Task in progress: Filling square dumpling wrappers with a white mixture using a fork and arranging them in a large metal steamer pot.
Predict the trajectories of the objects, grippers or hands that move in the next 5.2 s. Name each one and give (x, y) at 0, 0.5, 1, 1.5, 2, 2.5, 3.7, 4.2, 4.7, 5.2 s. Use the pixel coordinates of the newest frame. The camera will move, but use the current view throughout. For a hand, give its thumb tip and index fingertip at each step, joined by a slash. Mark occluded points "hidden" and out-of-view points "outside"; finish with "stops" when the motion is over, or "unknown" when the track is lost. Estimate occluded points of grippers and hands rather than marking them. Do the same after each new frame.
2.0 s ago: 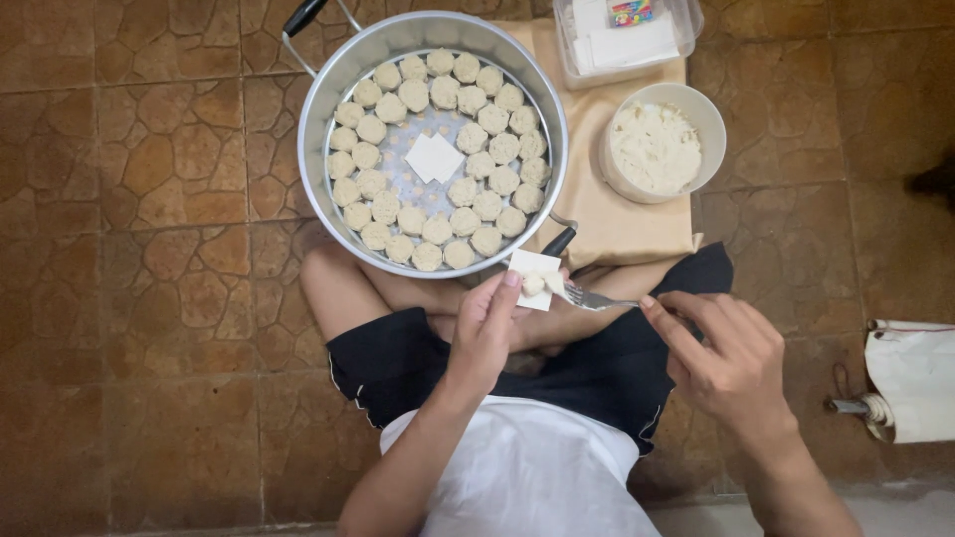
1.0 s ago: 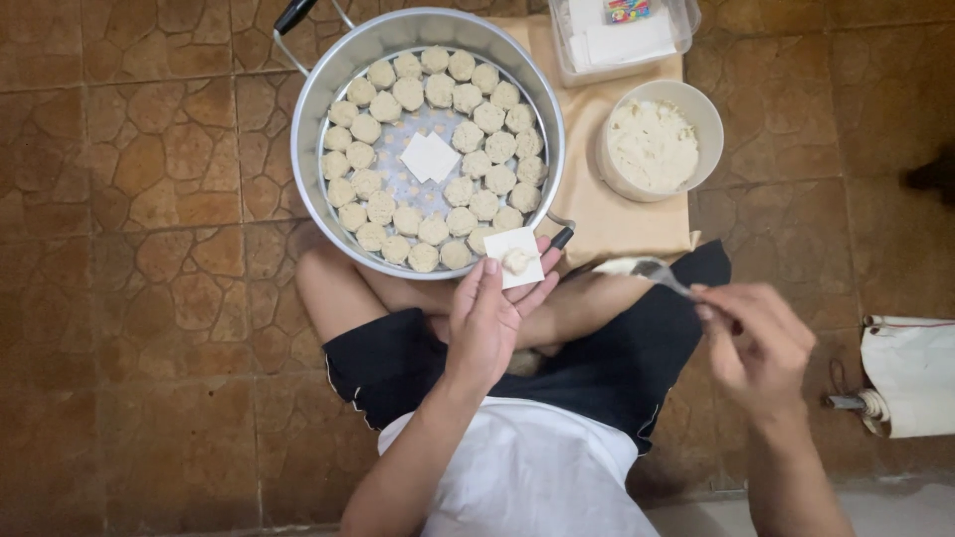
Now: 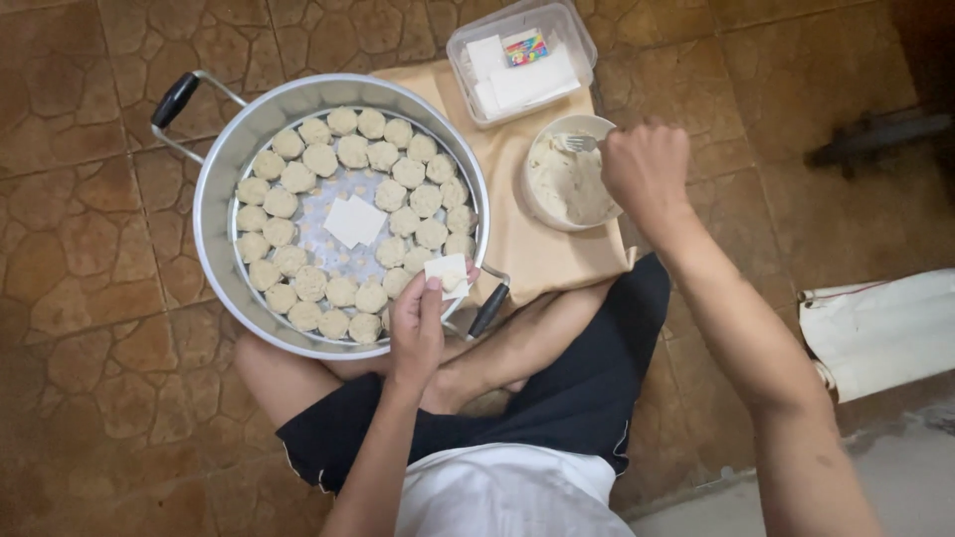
metal fork: (591, 143) (587, 150) (584, 146) (575, 149) (571, 145) (570, 147) (537, 283) (511, 296) (505, 318) (527, 339)
square white dumpling wrapper with filling: (446, 276) (454, 274) (455, 274) (455, 277) (454, 277) (457, 275) (472, 300) (432, 318) (428, 335) (437, 344)
left hand: (438, 276)/(455, 258) (440, 277)/(467, 265) (441, 279)/(466, 266) (439, 279)/(468, 265) (437, 279)/(466, 265) (442, 277)/(468, 264) (455, 304)/(472, 285) (416, 329)/(438, 291) (411, 342)/(433, 295) (429, 347)/(465, 309)
right hand: (615, 144)/(626, 154) (608, 152)/(622, 157) (605, 143)/(621, 155) (597, 148)/(609, 155) (590, 149)/(602, 152) (587, 151)/(600, 154) (561, 274)/(573, 283) (576, 299)/(546, 289) (574, 339)/(531, 317) (561, 333)/(550, 318)

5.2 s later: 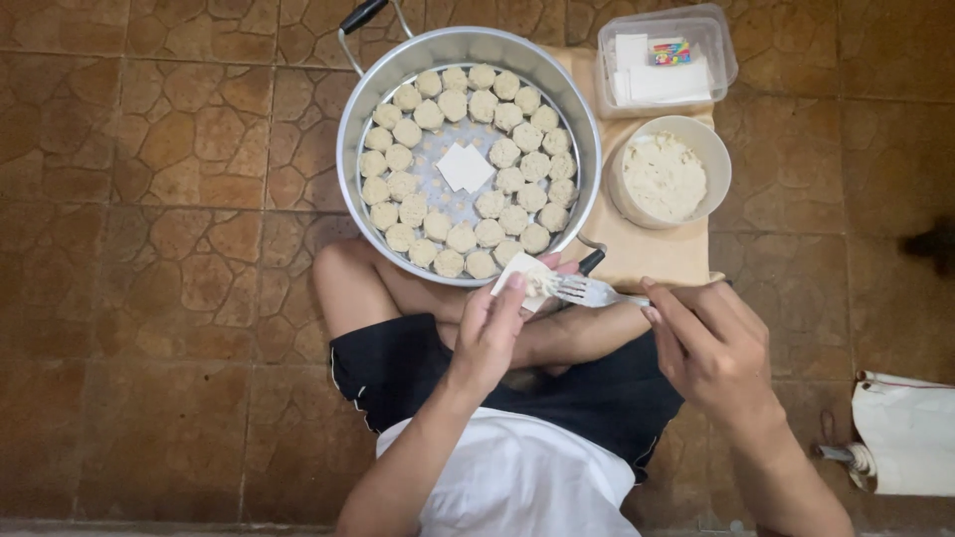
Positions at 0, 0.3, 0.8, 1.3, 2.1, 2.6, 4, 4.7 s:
metal fork: (615, 297) (610, 305) (611, 309) (621, 304) (629, 292) (622, 292) (607, 316) (631, 294)
square white dumpling wrapper with filling: (527, 282) (524, 283) (530, 283) (533, 291) (552, 292) (544, 288) (534, 283) (547, 292)
left hand: (523, 280)/(558, 259) (503, 277)/(544, 246) (516, 276)/(560, 263) (518, 279)/(555, 264) (532, 284)/(563, 277) (526, 280)/(541, 262) (515, 273)/(542, 244) (527, 290)/(550, 269)
right hand: (651, 297)/(643, 283) (657, 299)/(649, 296) (663, 298)/(653, 295) (661, 292)/(662, 294) (672, 292)/(674, 297) (671, 305)/(650, 300) (668, 312)/(648, 307) (682, 296)/(671, 289)

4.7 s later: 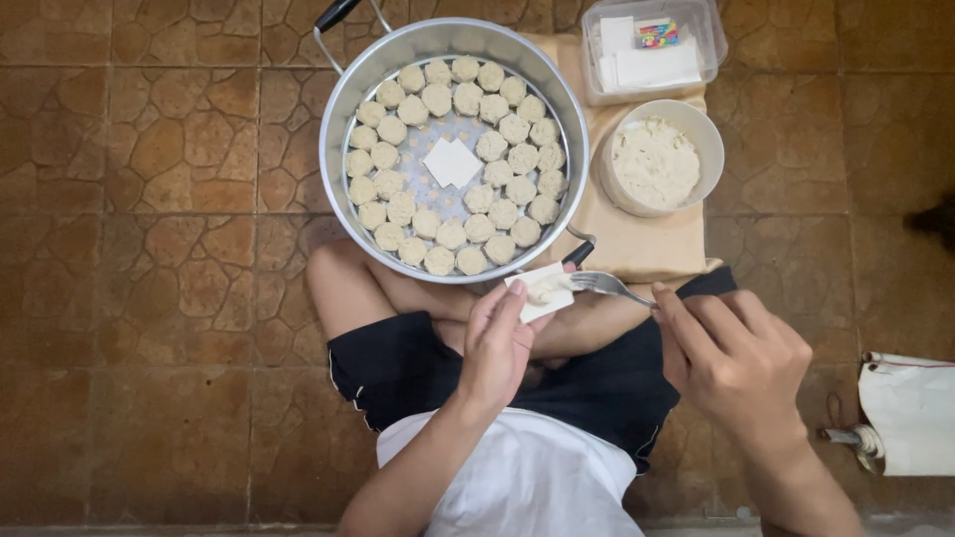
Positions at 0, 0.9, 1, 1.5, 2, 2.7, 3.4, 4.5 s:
metal fork: (624, 291) (619, 292) (616, 295) (621, 307) (610, 314) (625, 297) (617, 296) (620, 307)
left hand: (519, 290)/(542, 267) (518, 288)/(541, 297) (515, 279)/(542, 261) (526, 285)/(544, 268) (524, 284)/(548, 257) (523, 287)/(557, 260) stops
right hand: (676, 291)/(664, 284) (665, 322)/(642, 284) (648, 321)/(637, 288) (665, 292)/(653, 283) (669, 304)/(651, 306) (681, 296)/(659, 284) (672, 337)/(645, 300) (682, 330)/(651, 300)

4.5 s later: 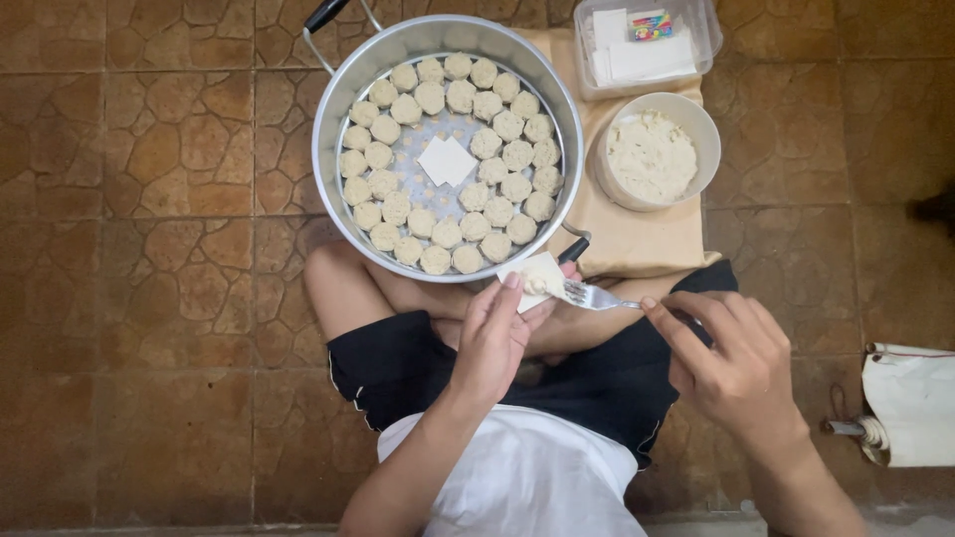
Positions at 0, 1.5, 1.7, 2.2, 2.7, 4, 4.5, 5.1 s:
metal fork: (618, 303) (665, 165) (643, 151) (640, 159) (638, 152) (638, 140) (641, 146) (651, 141)
square white dumpling wrapper with filling: (533, 280) (522, 207) stops
left hand: (514, 280)/(548, 261) (510, 198)/(535, 183) stops
right hand: (680, 325)/(649, 296) (683, 168)/(711, 177) (664, 144)/(681, 152) (656, 155)/(668, 166) (655, 149)/(671, 159) (647, 146)/(668, 161) (659, 143)/(683, 157) (673, 134)/(684, 158)

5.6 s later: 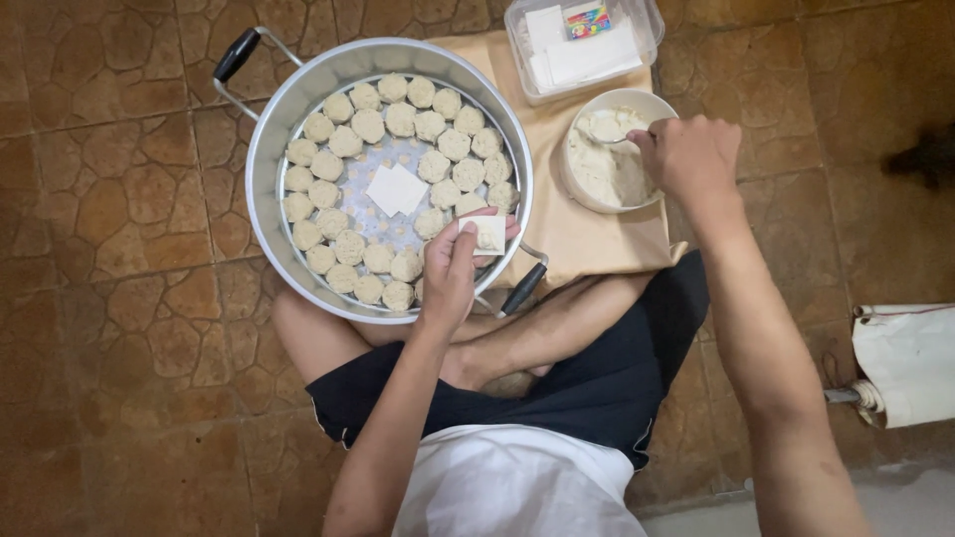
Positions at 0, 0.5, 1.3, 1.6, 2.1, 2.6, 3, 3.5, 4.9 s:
metal fork: (618, 140) (627, 140) (628, 145) (631, 138) (637, 147) (623, 147) (620, 145) (616, 143) (605, 137)
right hand: (642, 136)/(655, 144) (647, 142)/(676, 148) (647, 145)/(673, 150) (649, 136)/(671, 131) (660, 149)/(689, 149) (646, 159)/(660, 157) (641, 153)/(652, 156) (637, 151)/(647, 162) (624, 139)/(637, 148)

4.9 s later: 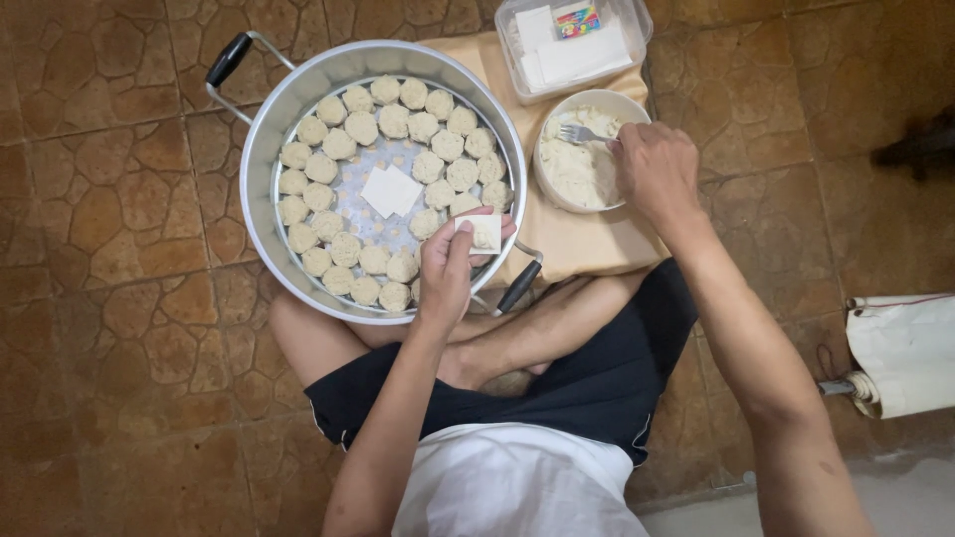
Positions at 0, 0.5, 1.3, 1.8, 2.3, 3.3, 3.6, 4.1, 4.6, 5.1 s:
metal fork: (595, 137) (593, 145) (617, 142) (617, 200) (548, 278) (529, 284) (528, 282) (519, 279) (532, 277) (536, 293)
square white dumpling wrapper with filling: (479, 234) (478, 234) (469, 229) (465, 233) (483, 284) (449, 306) (453, 308) (445, 309) (444, 314) (454, 311)
left hand: (465, 227)/(489, 207) (465, 227)/(487, 207) (455, 222)/(475, 197) (449, 227)/(466, 197) (462, 279)/(485, 240) (428, 306)/(446, 261) (432, 318)/(452, 260) (423, 312)/(447, 263) (423, 314)/(453, 263) (431, 313)/(476, 276)
right hand: (614, 139)/(627, 148) (620, 149)/(631, 157) (645, 148)/(651, 155) (643, 206)/(649, 215) (581, 265)/(608, 286) (572, 266)/(579, 268) (569, 267)/(575, 271) (576, 278)/(557, 274) (601, 294)/(547, 270) (593, 301)/(554, 279)

